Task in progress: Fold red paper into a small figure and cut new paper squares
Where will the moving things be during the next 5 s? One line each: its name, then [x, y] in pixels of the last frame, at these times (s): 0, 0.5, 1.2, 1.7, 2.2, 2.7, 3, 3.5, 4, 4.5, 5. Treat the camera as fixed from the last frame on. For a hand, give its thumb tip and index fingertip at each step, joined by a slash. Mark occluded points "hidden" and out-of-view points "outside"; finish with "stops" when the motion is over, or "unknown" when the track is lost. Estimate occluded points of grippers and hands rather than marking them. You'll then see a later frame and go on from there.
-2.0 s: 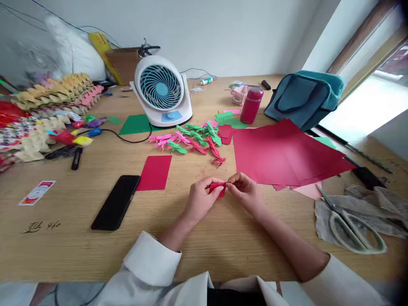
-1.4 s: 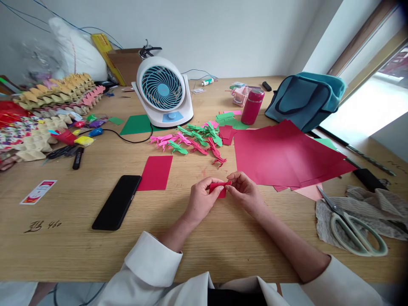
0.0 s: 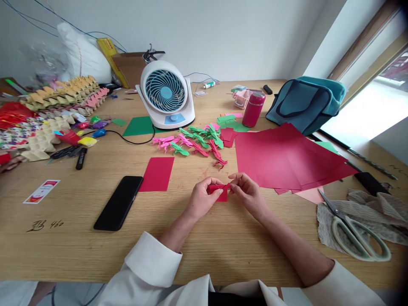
small folded red paper: [221, 192] [221, 193] [223, 191] [224, 194] [224, 197] [228, 200] [229, 201] [229, 199] [226, 199] [228, 194] [229, 194]
left hand: [222, 190]/[222, 186] [223, 192]/[225, 187] [225, 190]/[219, 185] [222, 188]/[225, 188] [222, 189]/[227, 185] [228, 196]/[229, 195] [227, 194]/[226, 194] [226, 195]/[227, 195] [228, 195]/[222, 195] [221, 186]/[223, 186] [220, 186]/[225, 185]
right hand: [230, 183]/[230, 179] [226, 188]/[229, 193] [226, 188]/[226, 190] [225, 190]/[226, 193] [225, 192]/[226, 196] [227, 191]/[226, 194] [226, 192]/[225, 191] [226, 192]/[223, 188] [225, 193]/[222, 189] [228, 187]/[228, 183] [228, 186]/[228, 183]

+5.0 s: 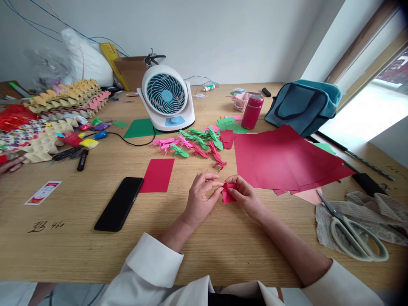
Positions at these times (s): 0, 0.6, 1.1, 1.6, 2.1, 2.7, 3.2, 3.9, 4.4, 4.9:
small folded red paper: [228, 195] [227, 196] [226, 196] [226, 194] [225, 196] [224, 194] [224, 194] [222, 200] stops
left hand: [219, 187]/[224, 186] [224, 192]/[222, 192] [225, 191]/[220, 192] [221, 187]/[221, 192] [221, 186]/[220, 190] [221, 186]/[220, 189] [222, 186]/[220, 190] [220, 186]/[217, 191] stops
right hand: [227, 187]/[227, 184] [226, 190]/[224, 185] [226, 192]/[223, 186] [227, 189]/[226, 183] [225, 190]/[225, 186] [225, 188]/[228, 185] [225, 188]/[228, 184] [220, 193]/[218, 189] [218, 197]/[218, 199] [217, 197]/[219, 201]

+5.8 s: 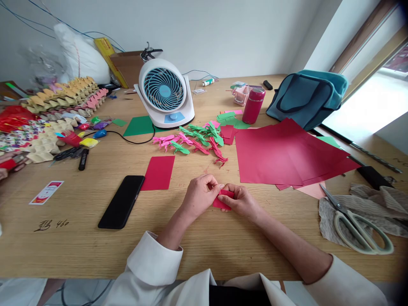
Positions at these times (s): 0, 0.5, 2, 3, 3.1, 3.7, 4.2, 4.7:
small folded red paper: [222, 200] [223, 198] [225, 195] [226, 194] [227, 193] [226, 192] [225, 192] [230, 185]
left hand: [221, 184]/[216, 191] [222, 181]/[220, 185] [225, 185]/[221, 191] [224, 182]/[223, 187] [227, 186]/[224, 187] [224, 185]/[221, 190] [223, 182]/[221, 190] [228, 188]/[228, 185]
right hand: [217, 197]/[221, 199] [219, 193]/[225, 198] [221, 191]/[225, 196] [222, 189]/[226, 193] [223, 188]/[227, 194] [223, 190]/[227, 194] [223, 190]/[228, 194] [230, 185]/[231, 186]

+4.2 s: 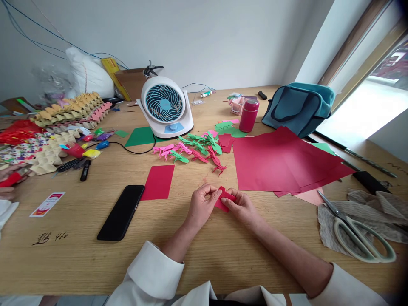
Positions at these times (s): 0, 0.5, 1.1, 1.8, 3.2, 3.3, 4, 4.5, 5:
small folded red paper: [224, 200] [228, 194] [227, 192] [229, 199] [222, 197] [222, 196] [219, 197] [215, 196] [216, 201]
left hand: [221, 190]/[220, 198] [226, 196]/[226, 193] [222, 194]/[221, 196] [227, 196]/[225, 195] [224, 196]/[224, 200] [223, 196]/[224, 199] [226, 195]/[222, 196] [222, 191]/[219, 192] [225, 196]/[221, 196]
right hand: [221, 199]/[226, 202] [228, 193]/[229, 194] [226, 196]/[225, 195] [228, 198]/[220, 187] [229, 189]/[231, 194] [228, 189]/[231, 195] [226, 193]/[229, 196] [242, 186]/[240, 186] [340, 229]/[344, 223]

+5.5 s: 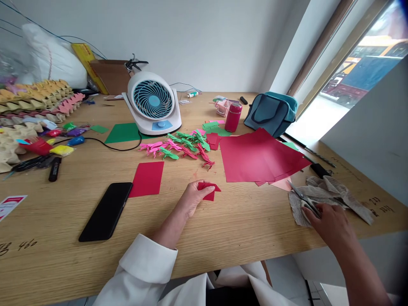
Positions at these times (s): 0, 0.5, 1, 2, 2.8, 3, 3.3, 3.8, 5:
small folded red paper: [208, 190] [210, 192] [212, 191] [215, 187] [230, 203] [232, 203] [230, 207] [227, 212] [227, 218]
white-handled scissors: [307, 202] [320, 195] [248, 225] [252, 220] [261, 190] [263, 190] [256, 192] [260, 221] [255, 222]
left hand: [217, 187]/[214, 186] [219, 188]/[214, 189] [223, 186]/[222, 187] [226, 187]/[223, 189] [232, 207]/[239, 209] [245, 218]/[241, 188] [235, 204]/[232, 206] [236, 205]/[230, 208] [232, 214]/[236, 214]
right hand: [303, 208]/[313, 208] [318, 208]/[324, 204] [243, 234]/[242, 238] [248, 227]/[242, 231] [239, 201]/[242, 196] [241, 201]/[246, 195] [238, 203]/[241, 197] [258, 232]/[268, 234] [254, 234]/[262, 232]

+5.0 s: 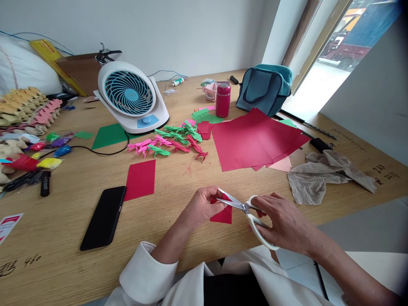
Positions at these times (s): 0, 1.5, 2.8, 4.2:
small folded red paper: [222, 211] [222, 210] [222, 210] [220, 202]
white-handled scissors: [250, 212] [250, 212] [248, 212] [311, 179]
left hand: [226, 206]/[230, 206] [229, 205]/[231, 205] [228, 205]/[229, 206] [227, 194]/[223, 196]
right hand: [251, 222]/[260, 219] [250, 222]/[260, 221] [248, 223]/[258, 222] [312, 187]/[323, 193]

